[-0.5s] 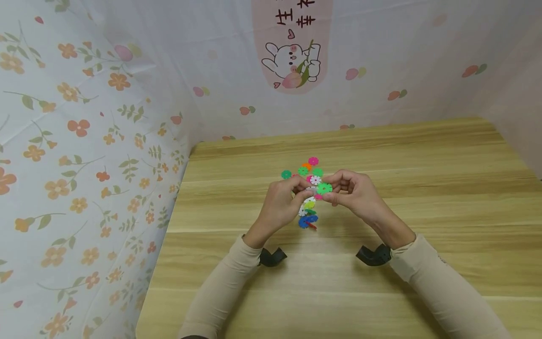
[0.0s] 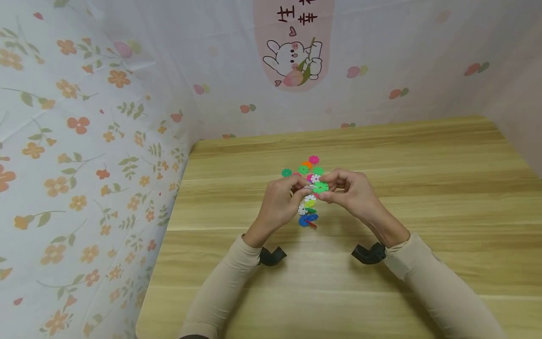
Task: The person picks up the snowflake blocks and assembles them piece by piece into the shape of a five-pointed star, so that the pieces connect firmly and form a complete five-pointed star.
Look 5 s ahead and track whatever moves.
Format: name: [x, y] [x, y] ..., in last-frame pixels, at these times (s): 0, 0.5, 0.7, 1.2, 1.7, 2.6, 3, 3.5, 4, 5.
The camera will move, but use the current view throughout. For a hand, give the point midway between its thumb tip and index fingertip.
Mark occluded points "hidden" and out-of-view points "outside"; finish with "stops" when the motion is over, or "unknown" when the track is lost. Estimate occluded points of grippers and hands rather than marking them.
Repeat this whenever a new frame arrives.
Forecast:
light green snowflake block: [320, 187] [313, 180] [312, 179] [310, 183] [311, 184] [311, 184] [312, 185] [313, 187] [311, 188] [311, 193]
white snowflake block: [309, 188] [302, 181] [300, 180] [298, 183] [300, 182] [299, 184] [301, 183] [302, 183] [304, 184] [307, 186]
white snowflake block: [315, 178] [315, 178] [315, 178] [315, 178] [319, 179] [324, 182] [326, 174] [320, 174] [317, 179] [320, 184]
left hand: [314, 191] [309, 182] [305, 181] [304, 184] [305, 184] [306, 184] [307, 184] [304, 183] [306, 184] [308, 187]
right hand: [323, 189] [329, 173] [334, 165] [320, 174] [319, 180] [323, 182] [326, 175] [321, 175] [318, 180] [321, 186]

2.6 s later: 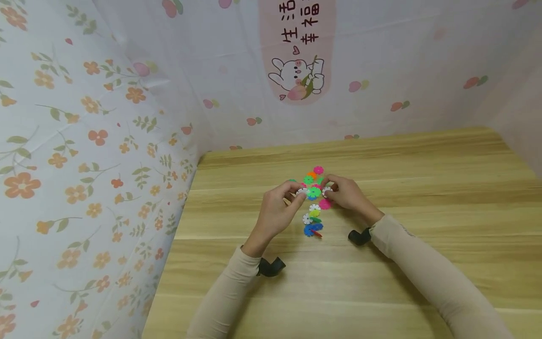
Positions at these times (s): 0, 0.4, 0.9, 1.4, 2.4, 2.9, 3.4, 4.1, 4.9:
light green snowflake block: [313, 192] [315, 194] [315, 196] [313, 196] [313, 201] [312, 199] [311, 197] [309, 209] [307, 213]
white snowflake block: [302, 192] [304, 192] [305, 192] [307, 193] [310, 194] [310, 192] [305, 194] [303, 205] [301, 213]
white snowflake block: [327, 191] [328, 183] [321, 182] [318, 188] [322, 192] [320, 192] [311, 191] [308, 204] [307, 206]
left hand: [309, 193] [309, 193] [307, 191] [309, 192] [311, 196] [312, 194] [304, 190] [303, 202] [304, 205]
right hand: [326, 191] [329, 184] [323, 184] [320, 189] [323, 194] [319, 194] [328, 182] [329, 194] [320, 209]

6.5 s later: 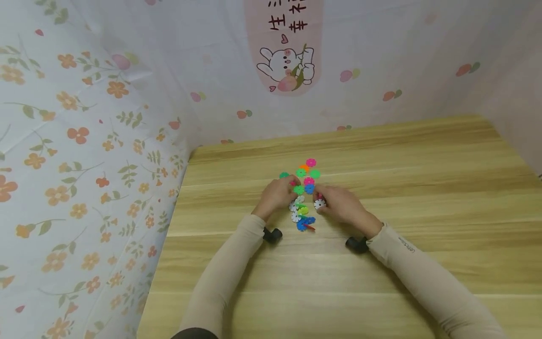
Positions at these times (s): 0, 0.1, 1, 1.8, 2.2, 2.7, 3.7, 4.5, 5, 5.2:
white snowflake block: [319, 203] [319, 203] [322, 207] [320, 185] [317, 184] [317, 186] [315, 191] [306, 180] stops
right hand: [320, 208] [320, 208] [323, 206] [325, 182] [323, 181] [322, 185] [320, 191] [324, 180] [322, 194] [322, 197]

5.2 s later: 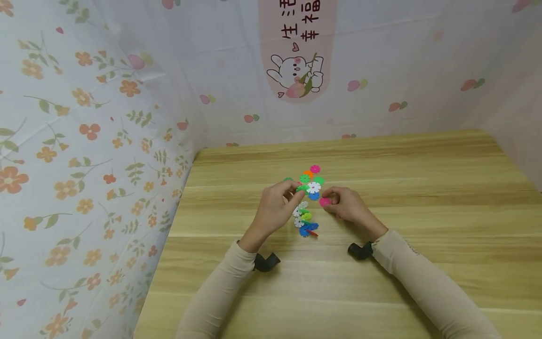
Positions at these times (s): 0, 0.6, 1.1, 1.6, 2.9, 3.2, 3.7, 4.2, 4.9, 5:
white snowflake block: [313, 187] [315, 189] [316, 189] [317, 191] [321, 201] [321, 199] [313, 188] [306, 204] [306, 210] [306, 210]
light green snowflake block: [302, 187] [304, 189] [305, 190] [306, 190] [314, 197] [313, 195] [304, 185] [299, 202] [299, 207] [299, 207]
pink snowflake block: [324, 202] [331, 203] [336, 185] [334, 184] [326, 195] [324, 194] [312, 183] [306, 198] stops
left hand: [307, 192] [308, 193] [310, 193] [311, 194] [316, 202] [315, 201] [308, 188] [302, 198] stops
right hand: [326, 203] [333, 199] [336, 185] [335, 185] [326, 196] [324, 196] [330, 179] [334, 182] [326, 189] [324, 190]

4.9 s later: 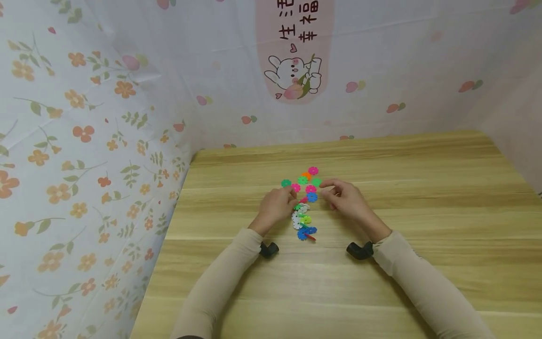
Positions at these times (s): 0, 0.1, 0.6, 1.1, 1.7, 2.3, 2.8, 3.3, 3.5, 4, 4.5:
blue snowflake block: [313, 197] [313, 197] [312, 197] [313, 200] [316, 202] [321, 204] [322, 205] [326, 189] [320, 188] stops
pink snowflake block: [296, 187] [296, 187] [296, 187] [297, 190] [298, 193] [301, 196] [294, 191] [304, 191] [310, 192] [308, 190] [307, 186]
left hand: [300, 201] [299, 199] [298, 189] [299, 192] [299, 195] [302, 197] [297, 196] [309, 196] [316, 199] [312, 194] [313, 190]
right hand: [324, 191] [323, 192] [317, 198] [314, 202] [317, 203] [320, 206] [322, 208] [325, 191] [322, 188] [320, 189] [323, 184]

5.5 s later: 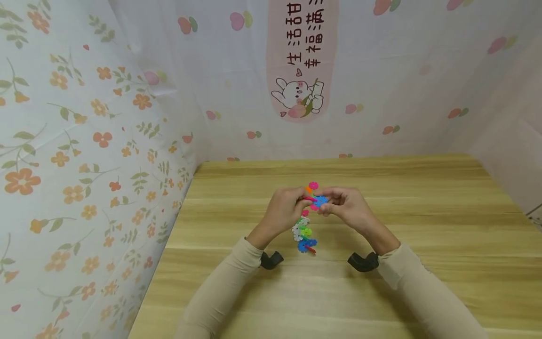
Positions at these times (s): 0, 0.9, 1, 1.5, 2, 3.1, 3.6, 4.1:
blue snowflake block: [320, 202] [305, 195] [306, 196] [307, 197] [308, 198] [309, 201] [309, 204] hidden
pink snowflake block: [309, 199] [294, 195] [295, 196] [297, 197] [297, 197] [301, 198] [302, 200] [303, 203]
pink snowflake block: [314, 207] [314, 207] [314, 207] [317, 205] [321, 207] [315, 194] [312, 198] [311, 201]
left hand: [314, 204] [302, 200] [302, 199] [304, 200] [304, 201] [306, 203] stops

